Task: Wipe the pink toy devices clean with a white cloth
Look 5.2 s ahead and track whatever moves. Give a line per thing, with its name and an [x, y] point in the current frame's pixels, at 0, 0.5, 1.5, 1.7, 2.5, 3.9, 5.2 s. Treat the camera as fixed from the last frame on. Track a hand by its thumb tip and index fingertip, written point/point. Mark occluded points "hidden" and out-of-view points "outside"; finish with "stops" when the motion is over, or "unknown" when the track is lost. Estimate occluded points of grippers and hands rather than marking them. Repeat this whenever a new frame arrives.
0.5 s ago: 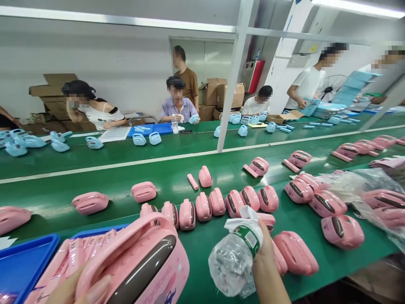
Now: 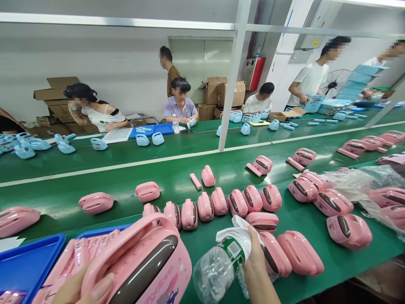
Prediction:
white cloth: [239, 234] [239, 219] [176, 265] [195, 236] [190, 232] [190, 257] hidden
pink toy speaker with handle: hidden [147, 274] [149, 280] [149, 281] [150, 276] [155, 283] hidden
clear plastic bottle with green label: [221, 266] [231, 239] [218, 246] [218, 246] [218, 246] [218, 246] hidden
right hand: [250, 221]/[242, 224] [240, 220]/[238, 216] [200, 286]/[190, 261] [183, 281]/[181, 240] [170, 278]/[161, 236] [177, 294]/[169, 250] unknown

